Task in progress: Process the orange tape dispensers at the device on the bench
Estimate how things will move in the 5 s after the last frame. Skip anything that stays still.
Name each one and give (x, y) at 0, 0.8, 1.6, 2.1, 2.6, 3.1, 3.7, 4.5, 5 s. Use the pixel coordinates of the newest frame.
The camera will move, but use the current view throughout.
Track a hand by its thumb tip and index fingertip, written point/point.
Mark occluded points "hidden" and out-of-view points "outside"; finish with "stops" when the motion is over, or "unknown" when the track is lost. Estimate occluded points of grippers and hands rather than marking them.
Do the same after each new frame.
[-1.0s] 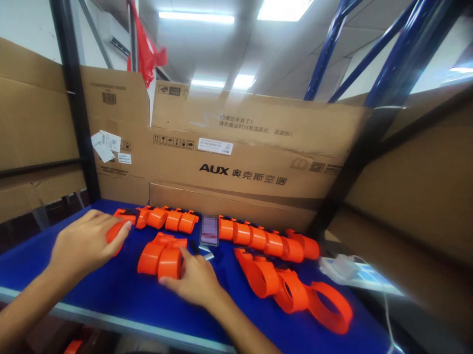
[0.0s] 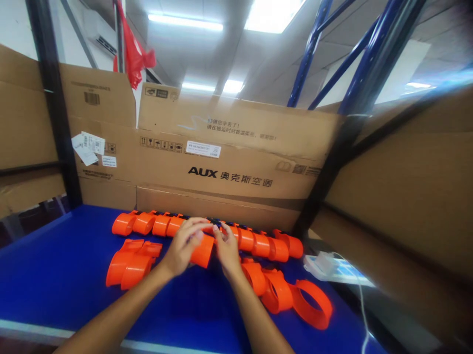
orange tape dispenser: (203, 248) (198, 270) (197, 275) (194, 272) (187, 266) (181, 261) (186, 268) (191, 276) (193, 279)
left hand: (203, 232)/(213, 225) (201, 236)/(201, 228) (202, 239)/(203, 229) (192, 232)/(194, 238) unknown
right hand: (214, 226)/(217, 219) (210, 245)/(210, 251) (213, 249)/(214, 261) (213, 249)/(217, 259) (197, 264)/(202, 277) (221, 270)/(223, 277) (220, 272)/(220, 275) (205, 245)/(205, 233) (207, 249)/(204, 233)

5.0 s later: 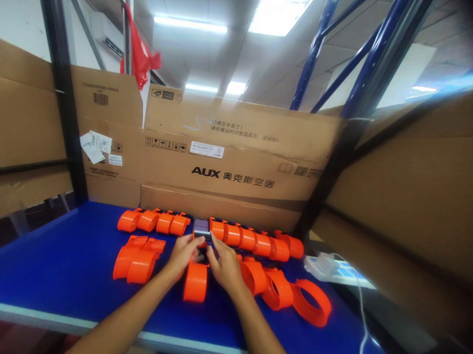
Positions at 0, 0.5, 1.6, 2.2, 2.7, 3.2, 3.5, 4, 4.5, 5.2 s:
left hand: (204, 237)/(203, 242) (199, 231)/(197, 237) (206, 239)/(205, 236) (202, 234)/(204, 237) (203, 238)/(205, 238) (196, 231)/(199, 231) (195, 229)/(198, 229) (196, 230)/(197, 230) (197, 231)/(198, 233) (204, 238)/(203, 233)
right hand: (210, 247)/(206, 232) (209, 249)/(207, 231) (211, 255)/(207, 235) (209, 248)/(208, 234) (211, 249)/(207, 238) (218, 245)/(214, 243) (213, 250)/(211, 247) (211, 252)/(204, 246) (216, 258)/(204, 249) (205, 243)/(206, 232)

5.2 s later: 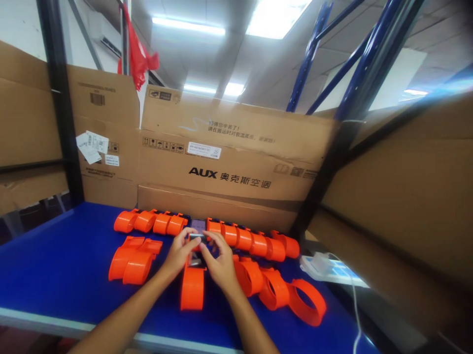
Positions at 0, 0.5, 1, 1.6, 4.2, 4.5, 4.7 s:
orange tape dispenser: (193, 280) (174, 262) (183, 268) (194, 276) hidden (176, 255) (189, 257)
left hand: (200, 238)/(199, 233) (178, 215)/(180, 228) unknown
right hand: (202, 243)/(203, 231) (206, 245)/(206, 237) (202, 245)/(199, 242) (210, 235)/(209, 234) (180, 290)/(177, 281) (194, 254)/(189, 257) (197, 263)/(198, 234)

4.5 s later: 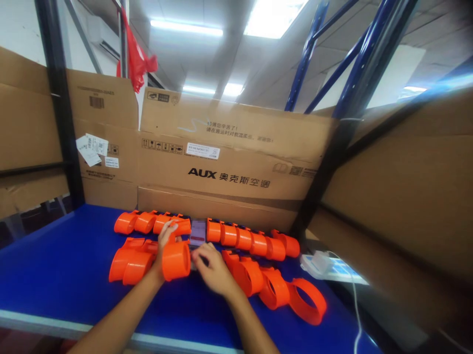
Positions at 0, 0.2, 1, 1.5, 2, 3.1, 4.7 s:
orange tape dispenser: (176, 256) (189, 257) (208, 235) (203, 232) (198, 229) hidden (177, 226)
orange tape dispenser: (175, 224) (175, 224) (175, 224) (175, 225) (170, 206) (200, 227) (196, 262)
left hand: (177, 225)/(176, 223) (183, 226)/(180, 222) (191, 237)/(196, 222) (175, 237)/(187, 217) (171, 217)/(178, 194) (195, 242)/(212, 219) (199, 233)/(199, 224)
right hand: (193, 255)/(189, 258) (197, 263)/(198, 234) (218, 233)/(212, 230) (210, 236)/(209, 224) (204, 229)/(203, 225) (212, 213)/(210, 209) (208, 240)/(208, 249)

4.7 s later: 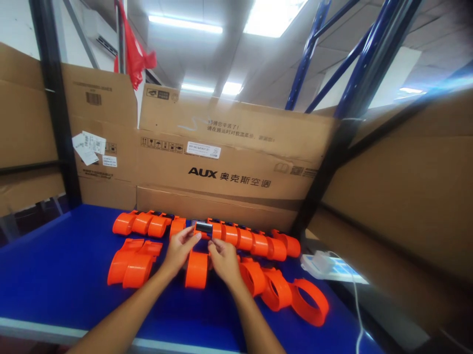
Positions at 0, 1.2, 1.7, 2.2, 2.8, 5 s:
orange tape dispenser: (197, 265) (186, 263) (176, 252) (180, 261) (191, 267) (191, 274)
left hand: (200, 234)/(199, 225) (191, 229)/(191, 236) (179, 220)/(184, 231) (184, 226)/(182, 236) (195, 232)/(195, 232) (196, 230)/(197, 240)
right hand: (209, 241)/(208, 250) (207, 242)/(210, 250) (199, 263)/(197, 259) (195, 270)/(198, 266) (208, 241)/(211, 227) (206, 247)/(206, 229)

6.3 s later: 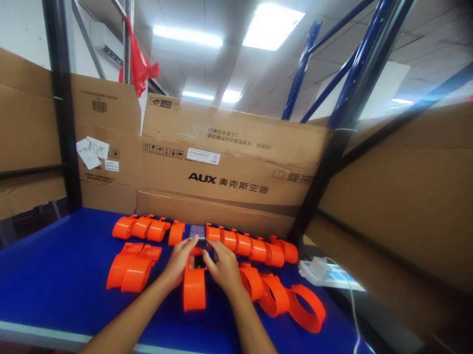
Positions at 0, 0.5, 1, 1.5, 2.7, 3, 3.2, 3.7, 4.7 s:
orange tape dispenser: (194, 282) (191, 286) (191, 282) (192, 279) hidden hidden (181, 268) (193, 284) (193, 281)
right hand: (206, 251)/(205, 240) (217, 243)/(212, 245) (208, 250)/(207, 248) (207, 247)/(206, 234) (200, 255)/(197, 244) (204, 251)/(198, 244) (207, 247)/(202, 240) (209, 241)/(208, 237) (210, 240)/(210, 239)

